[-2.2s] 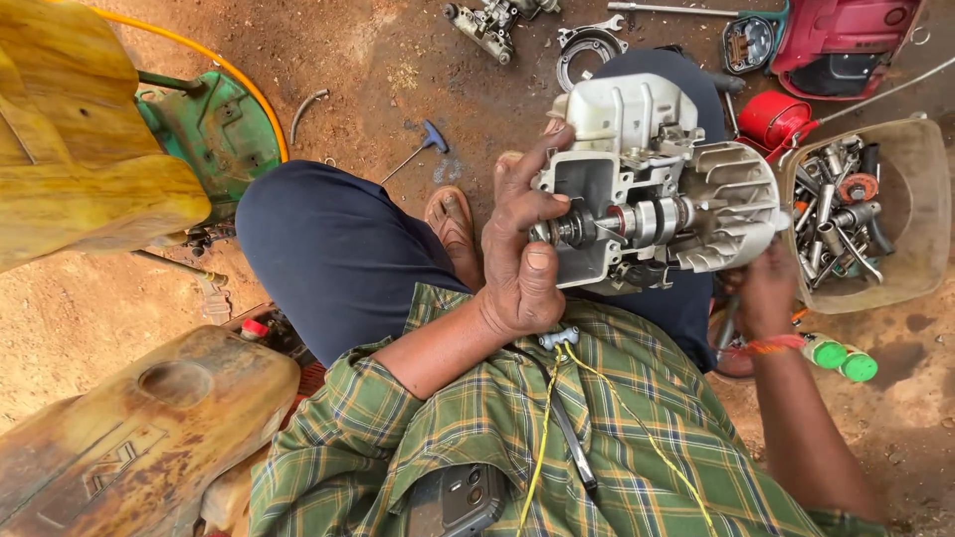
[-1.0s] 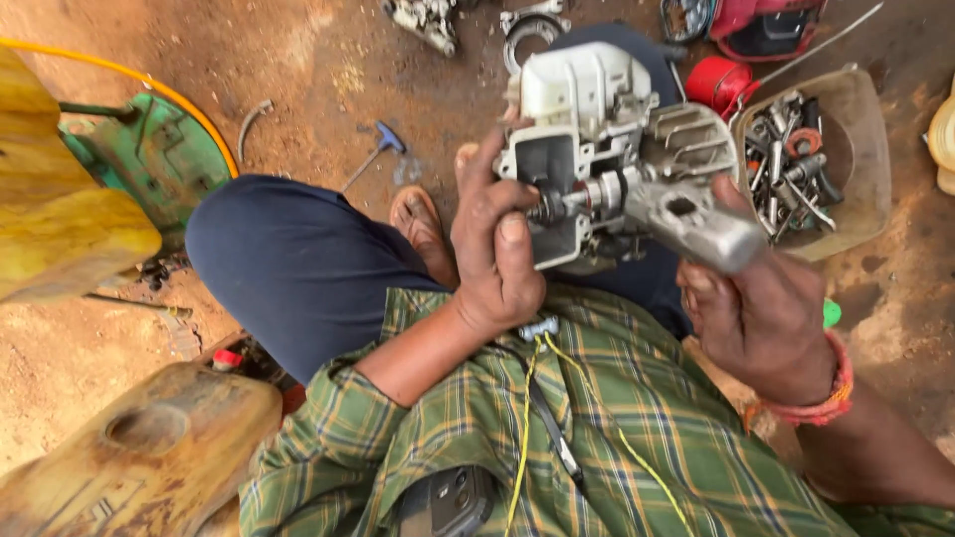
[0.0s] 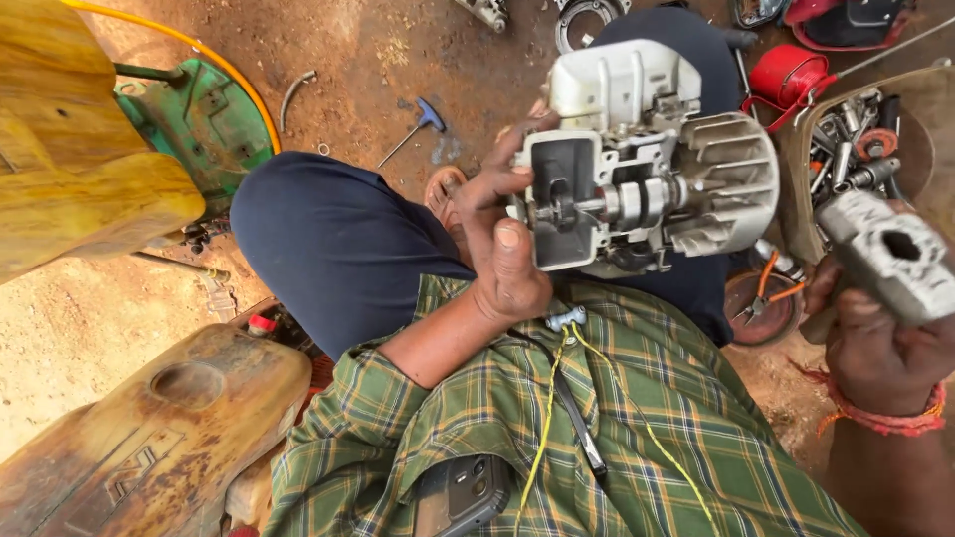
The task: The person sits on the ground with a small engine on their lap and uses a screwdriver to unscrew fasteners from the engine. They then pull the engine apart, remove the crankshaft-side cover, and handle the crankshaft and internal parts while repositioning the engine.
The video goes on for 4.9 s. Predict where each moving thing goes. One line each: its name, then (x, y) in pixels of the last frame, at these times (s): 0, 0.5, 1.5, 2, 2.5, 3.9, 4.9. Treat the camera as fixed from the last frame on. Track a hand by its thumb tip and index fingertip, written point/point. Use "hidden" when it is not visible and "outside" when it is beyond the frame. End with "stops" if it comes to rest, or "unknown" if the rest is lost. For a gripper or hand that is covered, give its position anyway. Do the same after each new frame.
small silver engine with finned flywheel: (639, 167) (632, 179) (616, 182) (619, 182) (632, 185) (628, 178) (625, 179)
left hand: (512, 230)/(527, 187) (507, 235)/(515, 181) (514, 257)/(517, 170) (530, 253)/(530, 159) (528, 252)/(532, 161) (534, 249)/(540, 156) (554, 245)/(554, 155)
right hand: (849, 287)/(861, 239) (707, 256)/(711, 259) (678, 197)/(690, 172) (693, 178)/(697, 139) (764, 166)/(765, 133) (725, 191)/(711, 176) (708, 219)/(681, 165)

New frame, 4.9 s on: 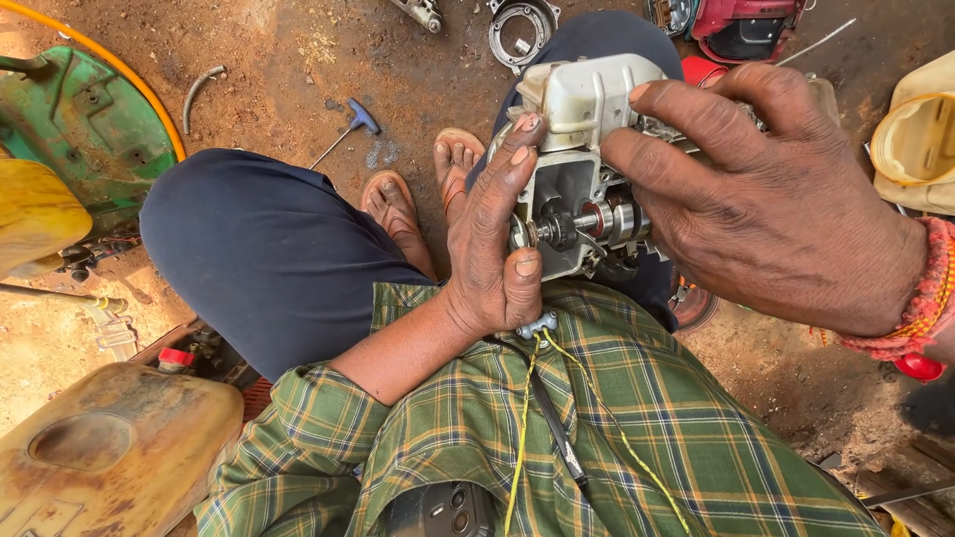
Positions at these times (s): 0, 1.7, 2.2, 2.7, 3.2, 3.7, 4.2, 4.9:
small silver engine with finned flywheel: (600, 176) (558, 168) (574, 107) (455, 258) (462, 195) (492, 161) (494, 154) (492, 151)
left hand: (529, 248)/(527, 150) (431, 239)/(444, 143) (457, 238)/(424, 153) (377, 281)/(352, 209) (359, 258)/(335, 184) (412, 261)/(384, 197) (439, 251)/(397, 199) (419, 235)/(393, 211)
right hand: (681, 217)/(655, 162) (713, 152)/(670, 163) (697, 163)/(692, 172) unknown

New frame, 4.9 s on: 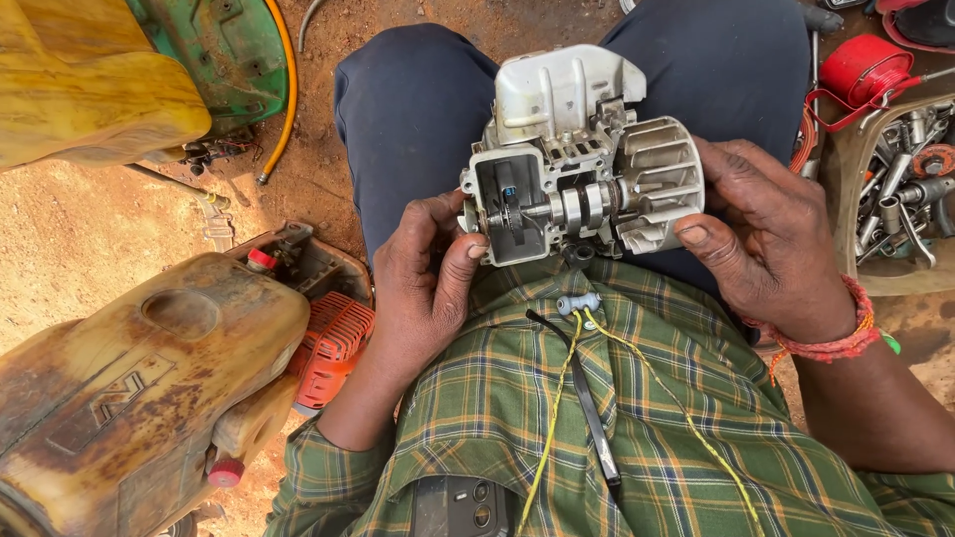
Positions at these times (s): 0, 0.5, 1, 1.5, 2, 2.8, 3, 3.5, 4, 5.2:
small silver engine with finned flywheel: (579, 164) (571, 167) (568, 176) (563, 169) (563, 174) (569, 174) (583, 171) (570, 170) (577, 178) (606, 151)
left hand: (484, 237)/(462, 204) (483, 243)/(460, 197) (462, 254)/(459, 194) (455, 239)/(462, 191) (496, 273)/(441, 185) (523, 251)/(513, 207) (529, 244)/(524, 198) (508, 247)/(497, 208) (503, 256)/(493, 221) (513, 270)/(503, 227)
right hand: (679, 224)/(672, 138) (664, 229)/(663, 147) (661, 241)/(663, 153) (657, 236)/(661, 149) (664, 237)/(668, 148) (663, 234)/(665, 147) (677, 228)/(675, 146) (663, 230)/(665, 142) (686, 218)/(700, 123) (723, 134)/(740, 60)

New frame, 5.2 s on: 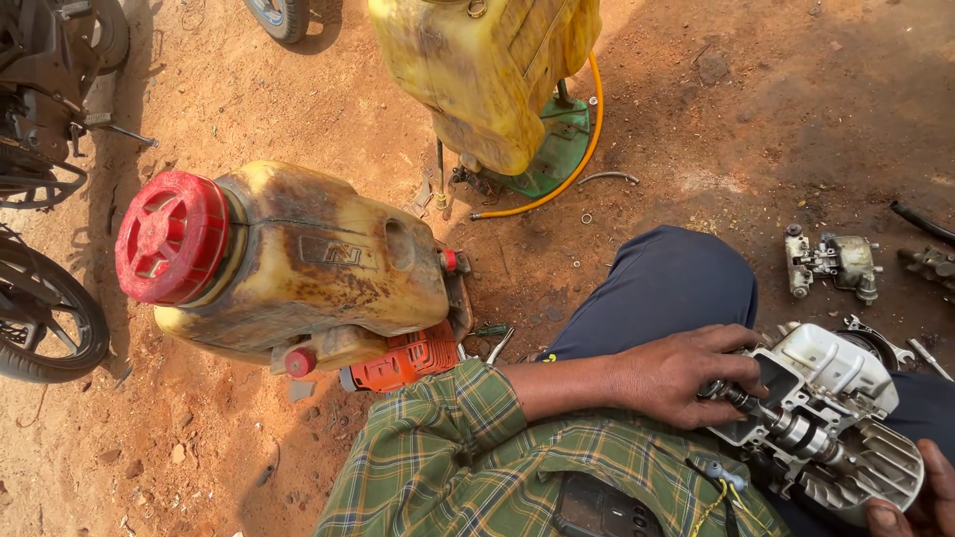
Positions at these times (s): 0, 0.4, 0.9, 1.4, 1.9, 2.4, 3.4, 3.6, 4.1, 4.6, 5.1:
small silver engine with finned flywheel: (818, 418) (817, 418) (811, 414) (802, 408) (799, 399) (821, 419) (842, 422) stops
left hand: (734, 424)/(757, 396) (734, 424)/(758, 396) (731, 423)/(752, 395) (727, 425)/(747, 398) (722, 414)/(742, 389) (748, 418)/(758, 393) (768, 434)/(798, 410) (766, 433)/(799, 410) (766, 431)/(788, 406) (763, 430)/(787, 411) (765, 432)/(795, 409)
right hand: (877, 485)/(925, 453) (874, 489)/(926, 443) (869, 484)/(916, 439) (871, 500)/(916, 450) outside (934, 527)/outside (823, 522)/(943, 464) (825, 515)/(936, 466) (843, 519)/(933, 456) stops

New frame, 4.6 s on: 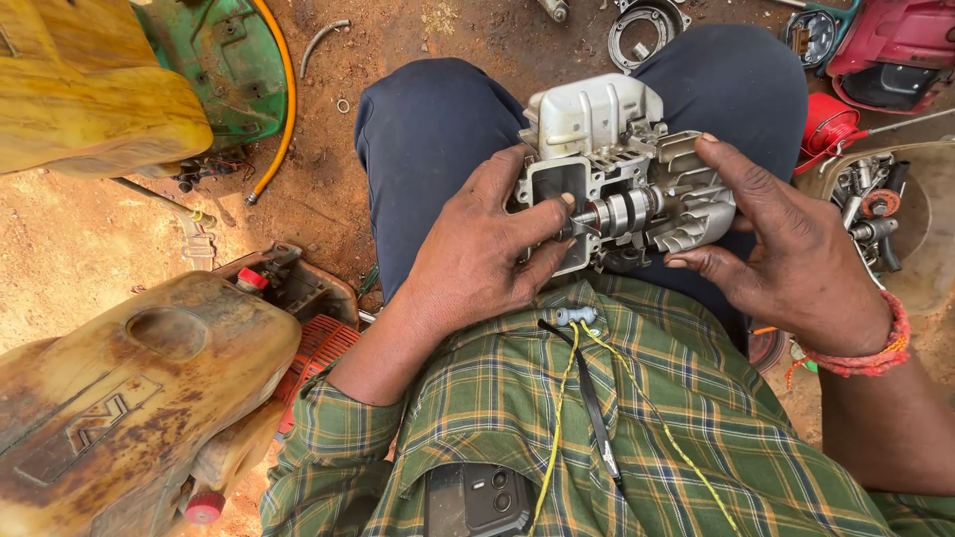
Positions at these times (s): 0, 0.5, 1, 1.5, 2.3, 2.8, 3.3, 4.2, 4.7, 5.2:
small silver engine with finned flywheel: (618, 179) (619, 175) (620, 182) (610, 182) (618, 175) (619, 175) (616, 176) (612, 186) (606, 193) (596, 196)
right hand: (680, 261)/(706, 138) (679, 262)/(704, 137) (693, 270)/(746, 166) (636, 256)/(635, 204) (640, 254)/(642, 189) (637, 256)/(634, 190) (635, 249)/(636, 195) (657, 232)/(649, 176) (641, 243)/(632, 186) (631, 236)/(627, 185)

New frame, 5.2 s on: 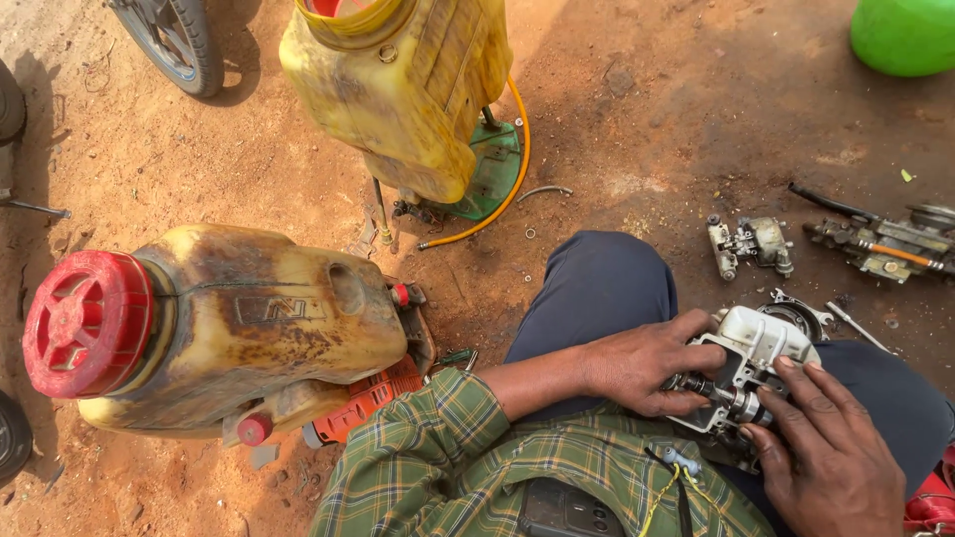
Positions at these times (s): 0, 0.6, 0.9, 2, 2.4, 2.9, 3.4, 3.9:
small silver engine with finned flywheel: (746, 382) (733, 393) (735, 395) (791, 398) stops
left hand: (700, 408)/(716, 370) (690, 424)/(702, 387) (691, 425)/(702, 391) (725, 414)/(725, 382) stops
right hand: (751, 431)/(767, 392) (736, 433)/(753, 399) (732, 439)/(749, 406) (834, 466)/(867, 417) (832, 467)/(863, 421) (837, 469)/(866, 420) (833, 462)/(864, 420) (830, 466)/(863, 419)

